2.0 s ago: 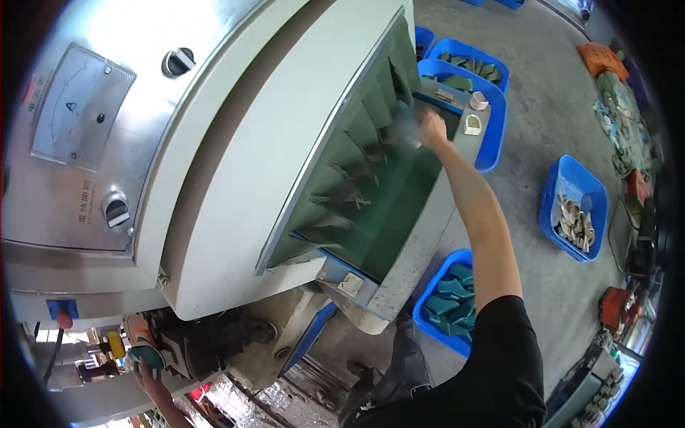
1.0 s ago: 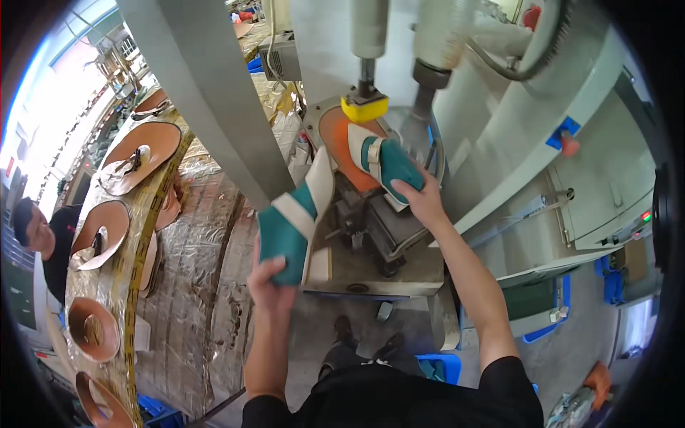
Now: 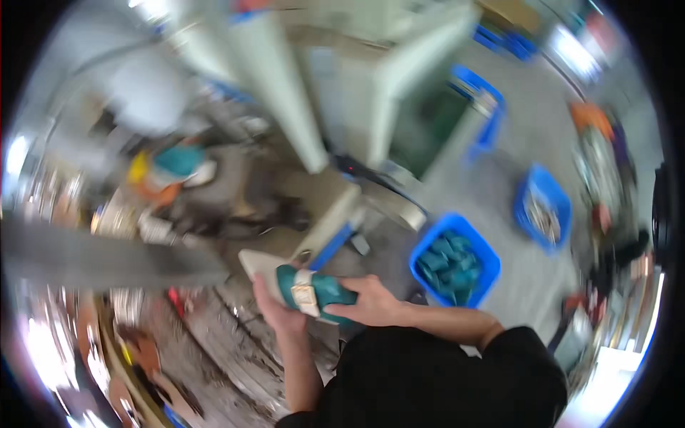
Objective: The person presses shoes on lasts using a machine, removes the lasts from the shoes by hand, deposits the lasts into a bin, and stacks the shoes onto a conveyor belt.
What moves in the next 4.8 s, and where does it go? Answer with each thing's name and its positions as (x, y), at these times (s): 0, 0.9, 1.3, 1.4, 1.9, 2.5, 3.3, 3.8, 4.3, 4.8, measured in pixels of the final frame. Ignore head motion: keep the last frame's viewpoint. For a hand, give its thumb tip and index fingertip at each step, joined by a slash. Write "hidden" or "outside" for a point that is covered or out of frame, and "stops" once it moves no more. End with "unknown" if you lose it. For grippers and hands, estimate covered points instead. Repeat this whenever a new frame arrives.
cream pointed mule with buckle strap: (280, 280) (444, 275) (525, 281) (555, 313) (578, 396) (578, 386) stops
cream pointed mule with buckle strap: (177, 174) (177, 174) (177, 174) (177, 174) (177, 174) (177, 174) (177, 174) (177, 174) (171, 185) (158, 251)
teal plastic shoe last: (179, 160) (179, 160) (179, 160) (179, 160) (179, 160) (179, 160) (179, 160) (179, 160) (169, 181) (160, 280)
cream pointed mule with buckle strap: hidden hidden hidden hidden hidden hidden hidden (396, 116) (433, 159) (162, 183)
teal plastic shoe last: hidden hidden hidden hidden hidden hidden hidden hidden (461, 174) (187, 170)
left hand: (256, 277)/(277, 261) (447, 251)/(443, 258) (525, 256)/(521, 266) (536, 263)/(528, 266) (509, 301)/(504, 294) (492, 320)/(488, 311) (355, 319)/(345, 311) (181, 180)/(155, 185) (190, 170)/(157, 183) (171, 297)/(153, 278)
right hand: (333, 304)/(329, 276) (459, 291)/(457, 288) (520, 299)/(516, 293) (541, 324)/(537, 322) (572, 391)/(572, 389) (560, 368)/(560, 367) (429, 167)/(422, 156) (391, 104)/(392, 102) (471, 181)/(459, 166) (204, 170)/(193, 160)

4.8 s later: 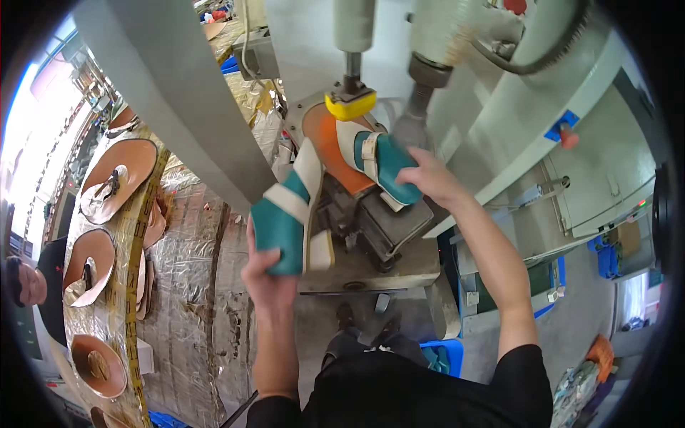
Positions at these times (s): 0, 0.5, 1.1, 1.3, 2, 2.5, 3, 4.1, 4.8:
cream pointed mule with buckle strap: (300, 198) (289, 216) (354, 299) (390, 336) (424, 378) outside outside hidden hidden
teal plastic shoe last: (280, 228) (269, 252) (387, 336) (411, 372) hidden hidden hidden hidden hidden
cream pointed mule with buckle strap: (362, 150) (356, 146) (349, 142) stops
left hand: (276, 254)/(261, 207) (272, 288)/(250, 229) (343, 285)/(364, 272) (390, 324)/(401, 321) (443, 365)/(434, 368) outside outside (349, 372)/(345, 359) (360, 155)/(344, 130)
right hand: (404, 184)/(394, 157) (394, 170)/(392, 143) (390, 361)/(402, 327) (411, 393)/(427, 369) (417, 395)/(417, 390) outside outside (514, 325)/(516, 315) (522, 282)/(523, 283)

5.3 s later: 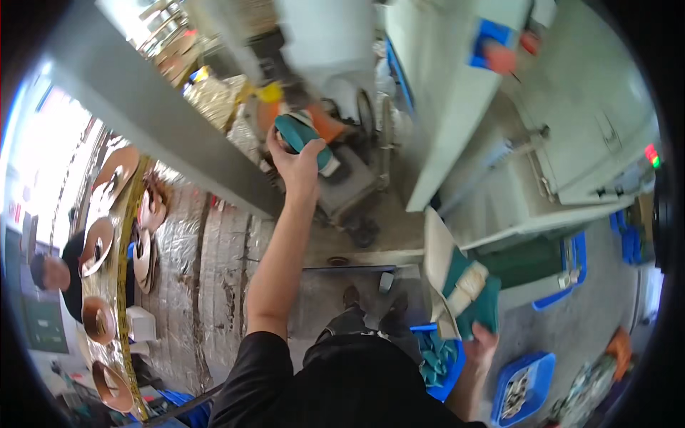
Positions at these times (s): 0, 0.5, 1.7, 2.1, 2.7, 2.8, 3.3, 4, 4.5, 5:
cream pointed mule with buckle strap: (303, 134) (222, 216) (411, 369) (416, 368) outside outside outside hidden hidden hidden
teal plastic shoe last: (301, 139) (209, 246) (406, 406) (421, 385) hidden hidden hidden hidden hidden hidden
cream pointed mule with buckle strap: (449, 270) (283, 139) hidden hidden hidden hidden hidden hidden (270, 220) (280, 144)
teal plastic shoe last: (474, 300) (321, 145) (309, 182) (309, 182) (309, 182) (309, 182) (309, 182) (309, 182) (309, 182) (308, 138)
left hand: (310, 141)/(275, 124) (209, 270)/(201, 232) (419, 360)/(424, 358) (432, 356)/(430, 353) outside outside outside outside/(394, 421) (327, 363)/(328, 352) (299, 338)/(298, 325)
right hand: (472, 321)/(479, 293) (313, 164)/(320, 133) (396, 425)/(415, 411) (411, 389)/(412, 387) outside outside outside outside (419, 364)/(428, 345) (307, 146)/(325, 128)

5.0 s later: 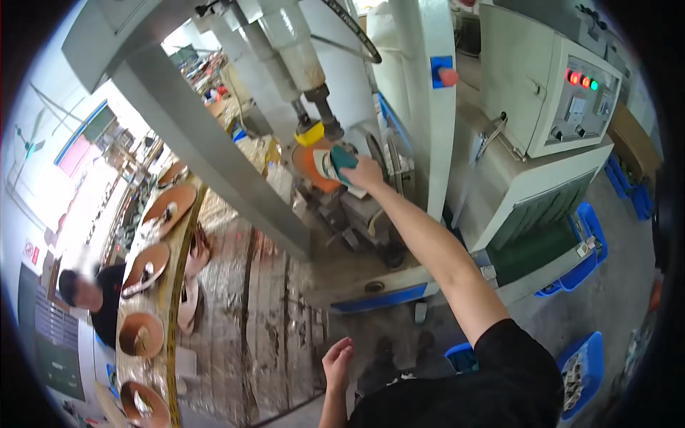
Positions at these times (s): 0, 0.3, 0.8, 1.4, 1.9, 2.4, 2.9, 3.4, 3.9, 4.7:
cream pointed mule with buckle strap: (326, 164) (340, 214) (449, 357) (479, 373) (472, 380) outside hidden hidden hidden hidden
teal plastic shoe last: (345, 163) (385, 228) (405, 348) (409, 396) (448, 338) stops
left hand: (350, 344)/(348, 334) (345, 274)/(349, 261) (435, 329)/(448, 334) (482, 337)/(481, 340) (476, 357)/(472, 362) outside unknown
right hand: (345, 168)/(356, 156) (380, 239)/(387, 221) (426, 393)/(440, 380) outside/(438, 427) (458, 390)/(458, 388) outside unknown

